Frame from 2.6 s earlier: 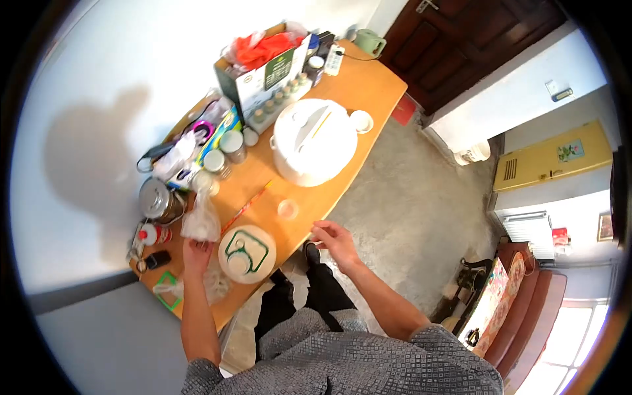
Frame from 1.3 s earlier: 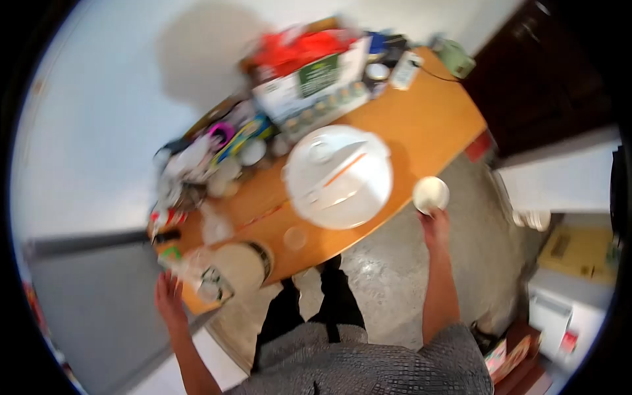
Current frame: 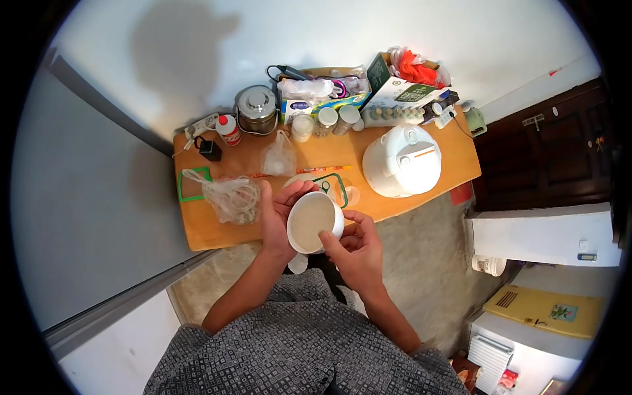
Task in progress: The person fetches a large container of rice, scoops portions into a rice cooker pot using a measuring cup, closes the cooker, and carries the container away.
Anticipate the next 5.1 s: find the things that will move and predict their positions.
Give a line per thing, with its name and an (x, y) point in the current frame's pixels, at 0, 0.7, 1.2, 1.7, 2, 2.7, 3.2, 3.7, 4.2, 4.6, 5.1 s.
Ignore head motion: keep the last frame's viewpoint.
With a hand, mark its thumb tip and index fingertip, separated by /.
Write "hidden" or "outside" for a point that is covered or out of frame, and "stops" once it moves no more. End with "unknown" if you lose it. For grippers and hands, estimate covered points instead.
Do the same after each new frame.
white bowl: (315, 222) (313, 218) (341, 225) (349, 222) (343, 213) (353, 205) stops
left hand: (261, 184)/(299, 185) (276, 186)/(287, 189) (286, 183)/(288, 190) (290, 167)/(295, 171) (294, 158)/(299, 162) (292, 149)/(298, 162) (295, 149)/(304, 170) (299, 150)/(307, 174) (300, 154)/(314, 178) (305, 159)/(321, 182) (309, 163)/(324, 191)
right hand: (323, 236)/(342, 216) (328, 231)/(345, 210) (352, 242)/(355, 229) (350, 235)/(352, 230) (344, 225)/(347, 220) (349, 224)/(347, 223) (353, 204)/(347, 198) (353, 210)/(352, 203) (351, 181)/(334, 171) stops

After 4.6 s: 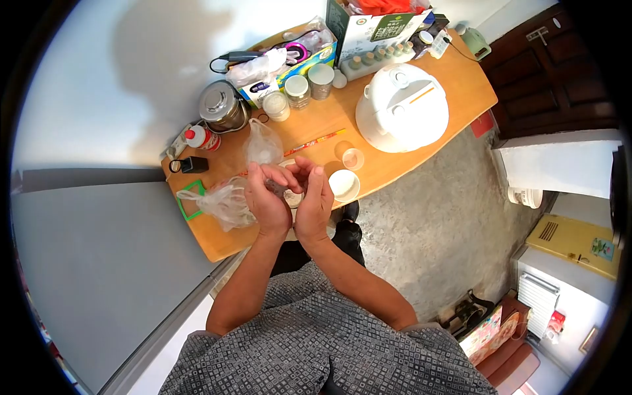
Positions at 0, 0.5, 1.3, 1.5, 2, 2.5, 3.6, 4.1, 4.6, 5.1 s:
white bowl: (344, 185) (344, 185) (344, 185) (345, 185) (355, 194) (339, 195) (256, 200) (299, 195) (372, 196) (349, 186)
left hand: (251, 165)/(279, 184) (255, 170)/(285, 195) (251, 158)/(268, 184) (251, 151)/(257, 172) (250, 156)/(250, 159) (240, 159)/(245, 164) (224, 172)/(230, 180) (242, 164)/(242, 172) (242, 164)/(243, 170) (247, 164)/(250, 168)
right hand: (320, 170)/(297, 162) (321, 171)/(299, 163) (371, 191)/(370, 189) (352, 193)/(354, 193) (363, 206)/(363, 200) (365, 216)/(372, 188) (285, 220)/(305, 181) (323, 215)/(329, 190) (379, 214)/(384, 198) (352, 197)/(355, 190)

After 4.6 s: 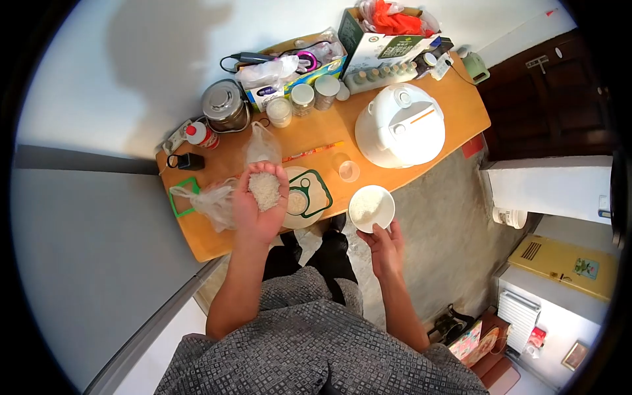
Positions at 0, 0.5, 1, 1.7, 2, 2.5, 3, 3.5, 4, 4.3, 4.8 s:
white bowl: (371, 208) (344, 197) stops
left hand: (253, 167)/(254, 173) (257, 167)/(261, 172) (253, 165)/(259, 174) (253, 163)/(259, 172) (252, 163)/(259, 175) (253, 163)/(267, 179) (251, 167)/(271, 180) (255, 167)/(282, 184) (262, 171)/(288, 189) (265, 173)/(292, 196) (274, 180)/(299, 204)
right hand: (376, 226)/(381, 211) (345, 208)/(348, 202) (347, 203)/(345, 203) (351, 214)/(346, 201) (329, 189)/(313, 174) (326, 179)/(303, 169) (326, 176)/(299, 166) (325, 179)/(301, 165) stops

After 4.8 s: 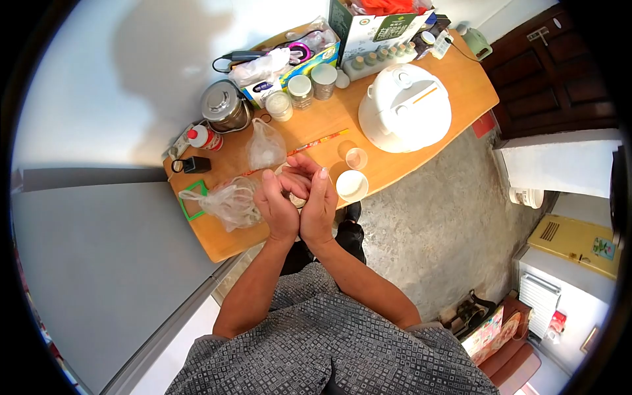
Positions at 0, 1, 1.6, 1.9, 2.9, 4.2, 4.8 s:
white bowl: (352, 185) (352, 185) (352, 185) (352, 185) (361, 193) (368, 221) (397, 213)
left hand: (267, 174)/(297, 197) (258, 167)/(289, 184) (250, 162)/(252, 170) (254, 166)/(254, 170) (242, 166)/(242, 171) (244, 193)/(247, 206) (292, 197)/(295, 215)
right hand: (325, 171)/(298, 160) (329, 168)/(302, 159) (312, 180)/(291, 171) (324, 193)/(304, 179) (367, 204)/(367, 200) (385, 235)/(380, 225) (409, 227)/(406, 221)

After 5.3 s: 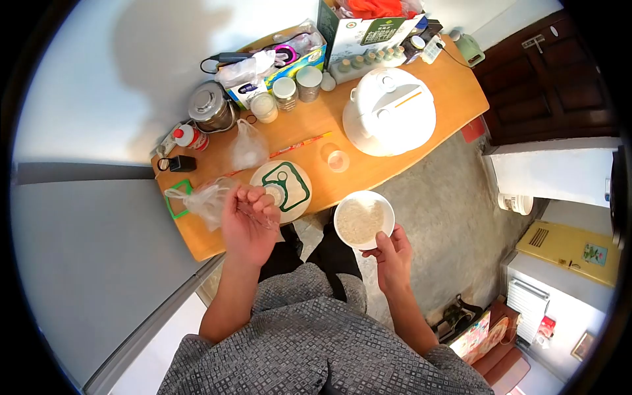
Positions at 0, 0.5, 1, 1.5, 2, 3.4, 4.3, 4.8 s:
white bowl: (364, 220) (310, 232) (359, 243) (407, 230) (411, 225) (376, 183) (366, 174) (364, 173)
left hand: (240, 187)/(240, 199) (246, 191)/(256, 205) (267, 208)/(276, 223) (341, 201)/(351, 215) (338, 185)/(350, 197) (322, 146)/(329, 153) (321, 148)/(330, 152) (334, 149)/(348, 155)
right hand: (379, 234)/(381, 222) (325, 249)/(340, 216) (383, 255)/(377, 239) (425, 237)/(420, 229) (432, 231)/(428, 215) (385, 189)/(385, 184) (372, 178)/(373, 173) (374, 179)/(372, 175)

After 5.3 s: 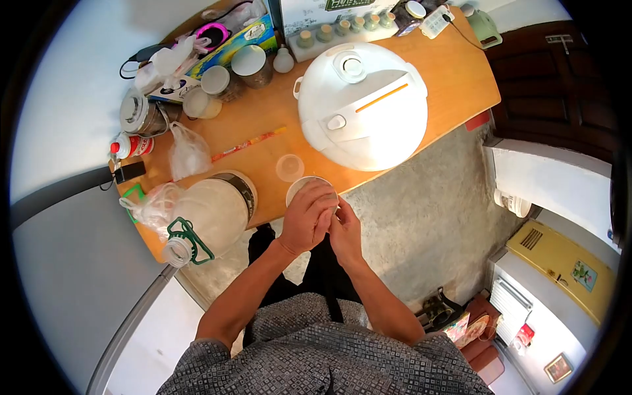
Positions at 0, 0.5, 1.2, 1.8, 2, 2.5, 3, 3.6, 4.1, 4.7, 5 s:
white bowl: (308, 193) (305, 204) (309, 194) (296, 184) (296, 183) (293, 183) (293, 183) (295, 185) (328, 188) (329, 180) (330, 180)
clear plastic measuring cup: (289, 168) (289, 168) (289, 168) (289, 168) (289, 168) (289, 168) (289, 168) (289, 168) (291, 169) (290, 200) (286, 220)
left hand: (329, 209)/(333, 202) (335, 225)/(333, 197) (306, 191)/(308, 178) (267, 172)/(277, 163) (264, 177)/(275, 168) (263, 177)/(276, 170) (262, 176)/(276, 170) (264, 174)/(274, 169) (280, 172)/(281, 173) (278, 206)/(278, 208) (275, 226)/(274, 228)
right hand: (328, 210)/(330, 197) (326, 221)/(328, 204) (316, 197)/(321, 184) (309, 178)/(310, 174) (309, 176)/(309, 173) (306, 172)/(307, 175) (305, 170)/(308, 176) (307, 183)/(312, 172) (338, 195)/(341, 177) (335, 186)/(345, 178) (326, 214)/(325, 217)

